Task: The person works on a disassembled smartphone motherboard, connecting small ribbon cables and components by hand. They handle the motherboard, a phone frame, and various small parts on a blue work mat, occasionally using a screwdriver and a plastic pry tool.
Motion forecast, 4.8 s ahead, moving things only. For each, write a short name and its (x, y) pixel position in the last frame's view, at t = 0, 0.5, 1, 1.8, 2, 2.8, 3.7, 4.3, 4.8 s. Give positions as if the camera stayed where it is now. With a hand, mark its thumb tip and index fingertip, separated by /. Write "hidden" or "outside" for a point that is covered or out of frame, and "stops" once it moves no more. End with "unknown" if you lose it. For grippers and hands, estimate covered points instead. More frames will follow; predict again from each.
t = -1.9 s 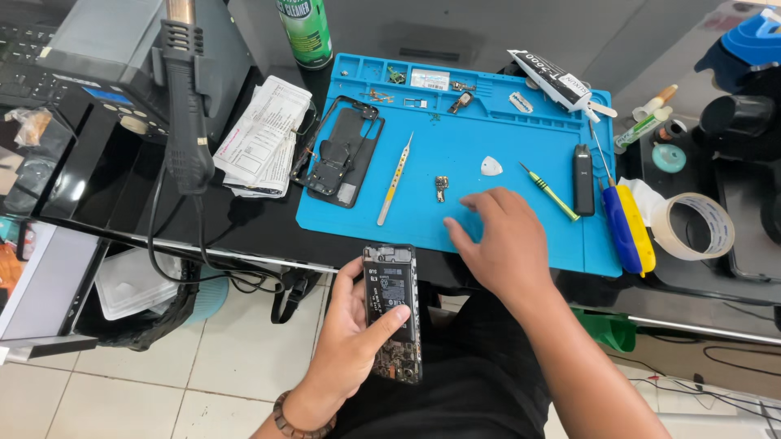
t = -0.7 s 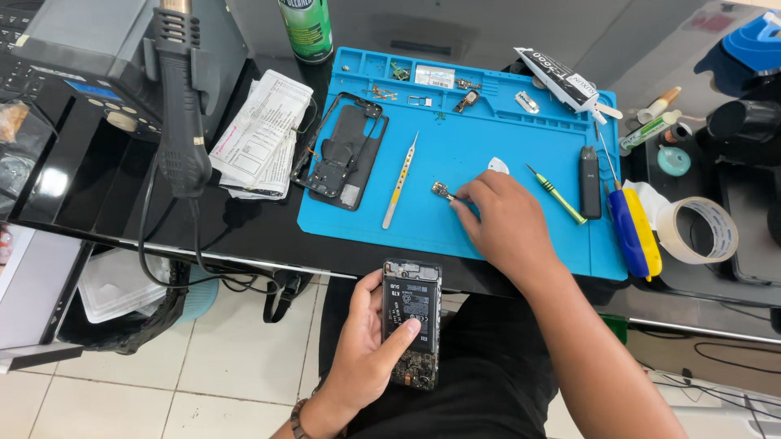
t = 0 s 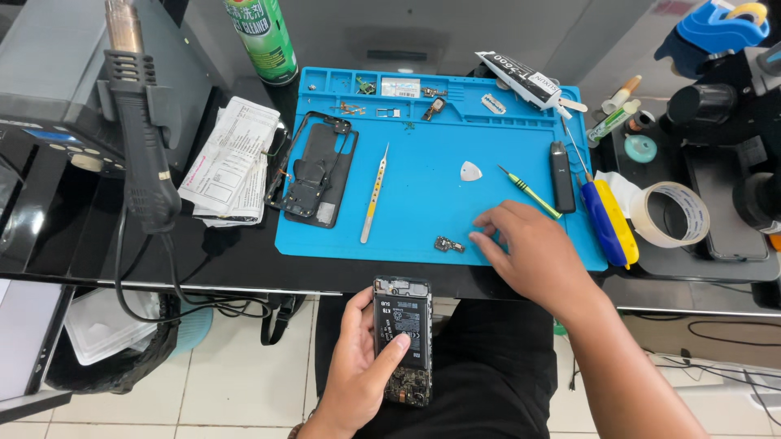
opened smartphone with exposed battery: (403, 340) (413, 341) (437, 361) (469, 370) (471, 371) (471, 374) stops
small circuit board: (449, 245) (449, 246) (472, 288) (481, 311) (480, 313) (471, 318) stops
left hand: (406, 336)/(385, 288) (410, 337)/(389, 292) (432, 347)/(416, 289) (463, 359)/(453, 320) (465, 359)/(455, 325) (467, 360)/(450, 302) (466, 352)/(457, 298) (458, 343)/(466, 309) (455, 321)/(467, 320)
right hand: (475, 240)/(476, 228) (461, 253)/(467, 244) (482, 293)/(492, 286) (496, 316)/(507, 309) (498, 319)/(506, 310) (487, 322)/(495, 316) (486, 323)/(496, 317) stops

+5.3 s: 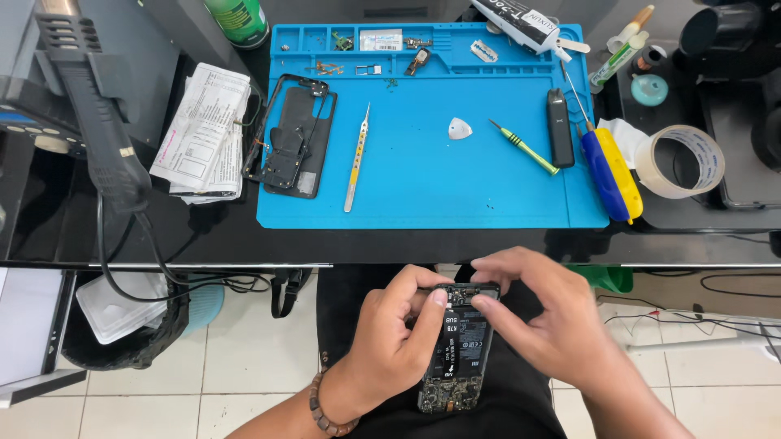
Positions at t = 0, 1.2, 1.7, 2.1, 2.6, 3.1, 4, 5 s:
left hand: (441, 295)/(451, 295) (446, 303)/(455, 292) (447, 311)/(457, 296) (449, 317)/(459, 296) (450, 312)/(458, 301) (450, 312)/(454, 311) (430, 302)/(458, 278) (431, 298)/(454, 281)
right hand: (477, 296)/(476, 268) (469, 295)/(464, 274) (466, 299)/(463, 291) (464, 300)/(465, 295) (465, 300)/(466, 295) (463, 305)/(464, 300) (471, 303)/(473, 280) (456, 300)/(457, 301)

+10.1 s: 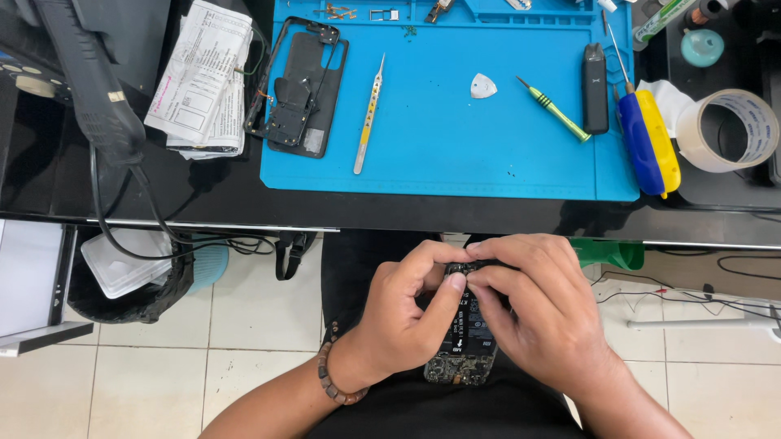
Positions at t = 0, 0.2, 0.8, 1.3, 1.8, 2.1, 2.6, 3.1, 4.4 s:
opened smartphone with exposed battery: (467, 324) (470, 326) (473, 321) (481, 326) (484, 329) (484, 330) stops
small circuit board: (464, 268) (467, 270) (472, 273) (476, 286) (478, 298) (479, 300) (476, 304) stops
left hand: (458, 277)/(473, 262) (459, 279)/(475, 264) (461, 279)/(476, 261) (467, 295)/(481, 271) (471, 307)/(482, 282) (473, 309)/(484, 283) (472, 311)/(482, 287) (470, 314)/(480, 290) (466, 312)/(473, 291)
right hand: (475, 278)/(478, 284) (481, 280)/(479, 282) (488, 282)/(493, 269) (490, 291)/(497, 279) (493, 302)/(502, 301) (493, 304)/(503, 306) (490, 310)/(502, 310) (487, 318)/(502, 316) (483, 314)/(497, 318)

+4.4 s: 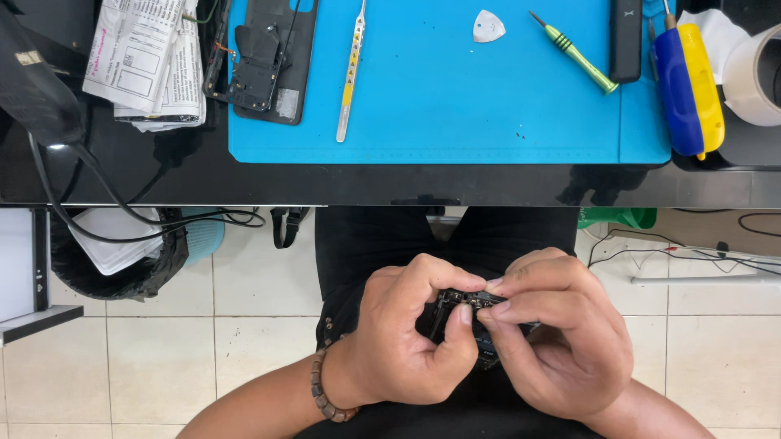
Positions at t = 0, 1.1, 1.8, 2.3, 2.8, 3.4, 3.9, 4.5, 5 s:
small circuit board: (471, 299) (472, 285) (472, 285) (473, 283) (474, 286) (475, 301) stops
left hand: (466, 309)/(474, 283) (463, 296)/(477, 266) (467, 295)/(476, 270) (467, 292)/(479, 266) (464, 291)/(479, 264) (465, 312)/(485, 280) (463, 313)/(482, 281) (468, 312)/(486, 283) (472, 309)/(481, 279)
right hand: (486, 306)/(502, 314) (492, 288)/(506, 293) (488, 291)/(502, 295) (492, 289)/(506, 290) (490, 310)/(502, 304) (486, 315)/(492, 315) (482, 307)/(489, 315) (486, 315)/(488, 318) (505, 302)/(512, 299)

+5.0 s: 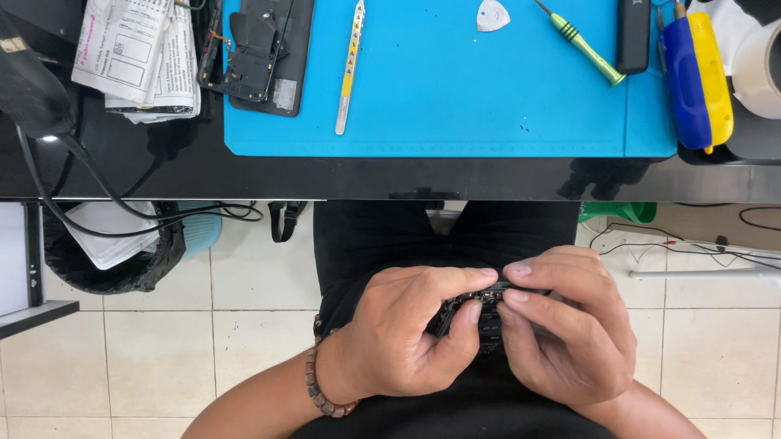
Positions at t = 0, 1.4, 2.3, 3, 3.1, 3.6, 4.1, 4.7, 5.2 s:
opened smartphone with exposed battery: (487, 321) (491, 317) (477, 314) (471, 314) stops
small circuit board: (481, 296) (485, 283) (478, 272) (475, 271) (475, 273) (476, 271) (477, 271) (479, 271) (475, 262)
left hand: (475, 306)/(485, 275) (477, 288)/(489, 263) (451, 286)/(487, 244) (454, 280)/(491, 250) (457, 280)/(494, 253) (462, 277)/(497, 253) (474, 281)/(494, 254) (478, 275)/(495, 260) (479, 269)/(492, 263)
right hand: (508, 298)/(515, 295) (500, 287)/(517, 293) (490, 277)/(500, 267) (491, 269)/(498, 266) (494, 271)/(501, 268) (488, 272)/(500, 268) (487, 273)/(497, 275) (485, 275)/(497, 277) (492, 261)/(492, 259)

